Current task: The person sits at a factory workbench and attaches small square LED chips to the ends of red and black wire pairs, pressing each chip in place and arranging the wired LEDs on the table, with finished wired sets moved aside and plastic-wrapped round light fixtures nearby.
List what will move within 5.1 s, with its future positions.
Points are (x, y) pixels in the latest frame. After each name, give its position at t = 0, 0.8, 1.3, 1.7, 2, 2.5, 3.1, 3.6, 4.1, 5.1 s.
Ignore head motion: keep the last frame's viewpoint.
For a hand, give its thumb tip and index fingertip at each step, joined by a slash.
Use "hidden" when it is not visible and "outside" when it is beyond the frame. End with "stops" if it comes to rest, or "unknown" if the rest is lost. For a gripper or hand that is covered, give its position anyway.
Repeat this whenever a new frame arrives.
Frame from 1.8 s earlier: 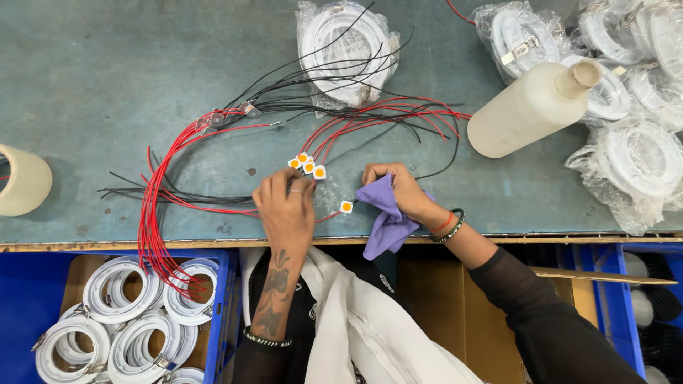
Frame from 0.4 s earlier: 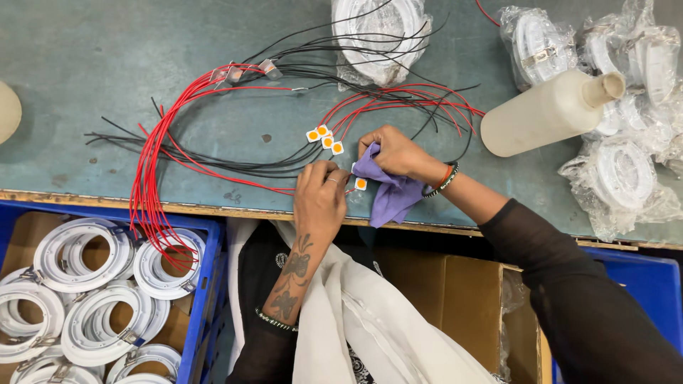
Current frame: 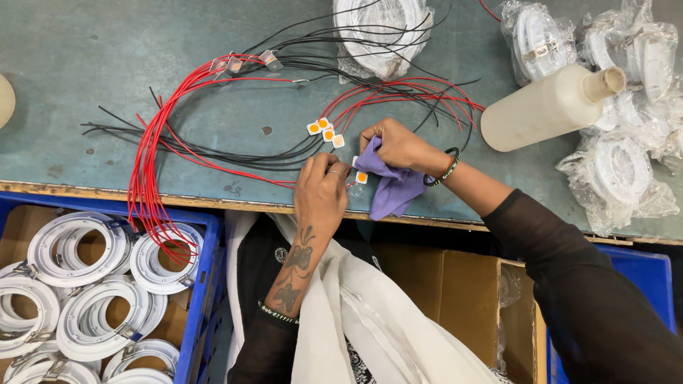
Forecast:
right hand: (362, 164)/(370, 163) (366, 164)/(370, 163) (361, 161)/(367, 160) (363, 161)/(368, 161) (363, 147)/(366, 148) (375, 154)/(371, 151) (378, 156)/(369, 154) (370, 157)/(374, 155) (371, 159)/(371, 156) (367, 153)/(364, 153)

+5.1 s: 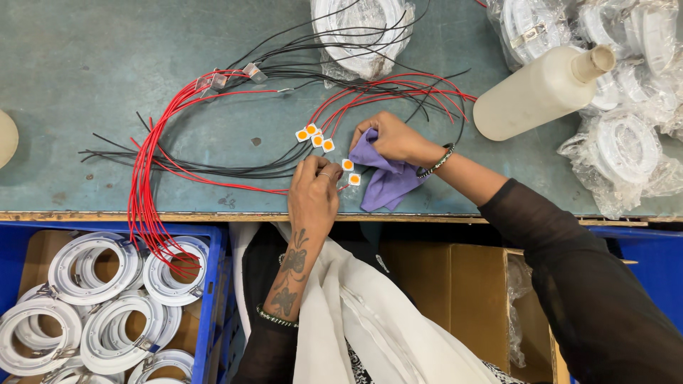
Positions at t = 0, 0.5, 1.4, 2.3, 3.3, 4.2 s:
purple cloth: (383, 174) (375, 160) (382, 179) (380, 177) (389, 169) (389, 171)
right hand: (359, 154)/(355, 154) (347, 136)/(348, 133) (357, 159)/(358, 157) (356, 155)/(357, 156) (371, 153)/(364, 152) (372, 156)/(366, 153)

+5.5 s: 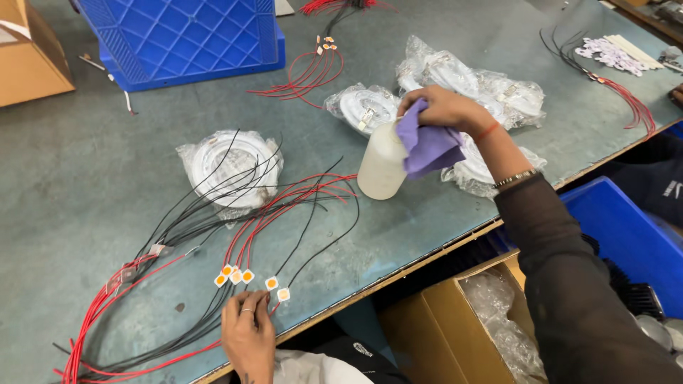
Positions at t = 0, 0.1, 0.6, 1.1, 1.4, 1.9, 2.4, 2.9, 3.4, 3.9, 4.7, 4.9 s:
purple cloth: (429, 144) (432, 154) (494, 239) (490, 299) (430, 273) (426, 259) (427, 308) (350, 375) (362, 373) (330, 377) stops
translucent plastic bottle: (384, 160) (389, 170) (439, 215) (446, 254) (400, 264) (396, 256) (392, 277) stops
square LED chip with red and black wires: (248, 276) (248, 276) (248, 276) (248, 276) (248, 276) (248, 276) (248, 276) outside outside outside outside outside
left hand: (264, 299)/(262, 292) (272, 311)/(271, 304) (290, 383)/(289, 377) outside outside outside outside outside outside outside outside outside
right hand: (412, 121)/(402, 117) (415, 134)/(407, 132) (497, 205)/(494, 203) (496, 262)/(494, 265) (423, 250)/(422, 247) (415, 239)/(414, 235) (415, 294)/(411, 289) (330, 368)/(324, 370) (341, 368)/(336, 369) (307, 377)/(301, 380) (309, 379)/(308, 372) (309, 377)/(306, 372)

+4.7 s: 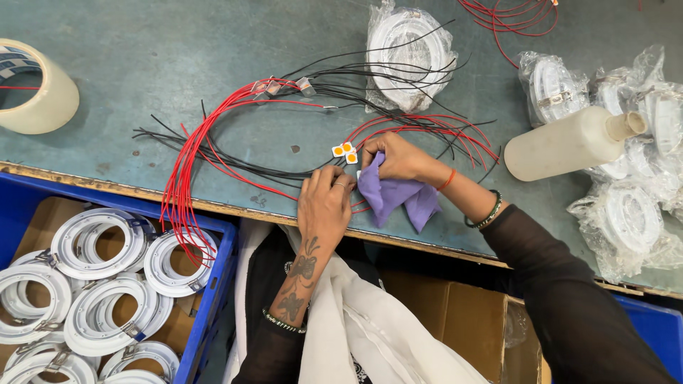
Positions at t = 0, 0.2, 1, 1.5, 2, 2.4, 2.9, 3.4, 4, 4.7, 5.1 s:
purple cloth: (395, 195) (393, 193) (392, 192) (390, 194) (405, 182) (432, 180) (423, 175) (415, 185) (395, 186) stops
right hand: (368, 178)/(370, 172) (368, 177)/(368, 171) (368, 176)/(364, 171) (368, 178)/(366, 172) (384, 156)/(382, 154) (411, 162)/(408, 160) (420, 156)/(400, 155) (399, 166)/(388, 159) (371, 173)/(364, 161) stops

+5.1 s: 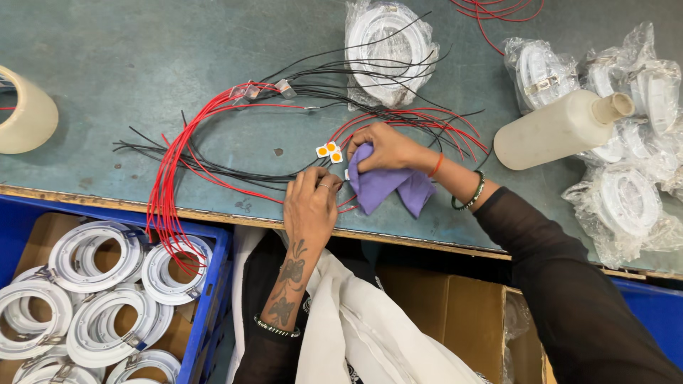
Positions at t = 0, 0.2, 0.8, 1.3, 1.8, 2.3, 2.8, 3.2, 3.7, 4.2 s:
purple cloth: (386, 185) (391, 182) (388, 183) (385, 186) (386, 186) (441, 182) (429, 212) (427, 216) stops
right hand: (361, 172)/(353, 161) (368, 172)/(357, 165) (362, 167)/(354, 159) (354, 176)/(364, 163) (357, 181)/(360, 167) (436, 162)/(428, 156) (417, 192)/(407, 188) (411, 197)/(405, 193) (407, 203)/(400, 197) (406, 202)/(401, 197)

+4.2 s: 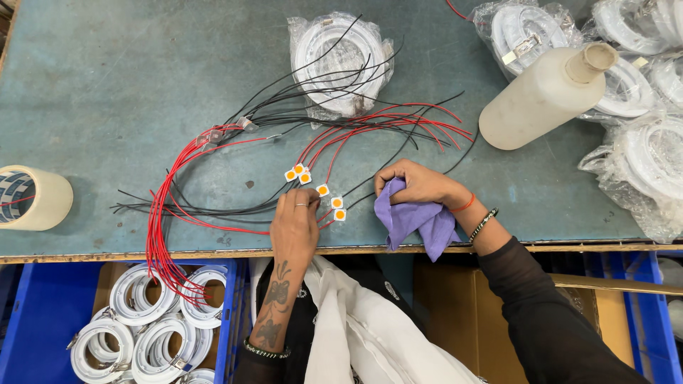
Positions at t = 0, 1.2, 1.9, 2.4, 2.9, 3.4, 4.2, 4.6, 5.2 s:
purple cloth: (413, 220) (414, 221) (414, 220) (415, 222) (419, 229) (432, 215) (444, 196) (440, 195) (406, 201)
square LED chip with red and black wires: (322, 190) (323, 191) hidden hidden (227, 238) (320, 182) (336, 188) stops
left hand: (315, 203)/(315, 198) (314, 209)/(321, 199) (297, 189)/(288, 191) (24, 223)/(47, 211) (269, 214)/(249, 205) (281, 225)/(276, 194) (242, 248)/(238, 243) (227, 262)/(213, 249) (323, 219)/(321, 201)
right hand: (391, 204)/(385, 200) (393, 207)/(386, 203) (393, 205)/(386, 201) (394, 208)/(386, 203) (411, 204)/(363, 169) (417, 178)/(408, 181) (418, 166)/(411, 160) (414, 166)/(408, 159) (395, 182)/(374, 178)

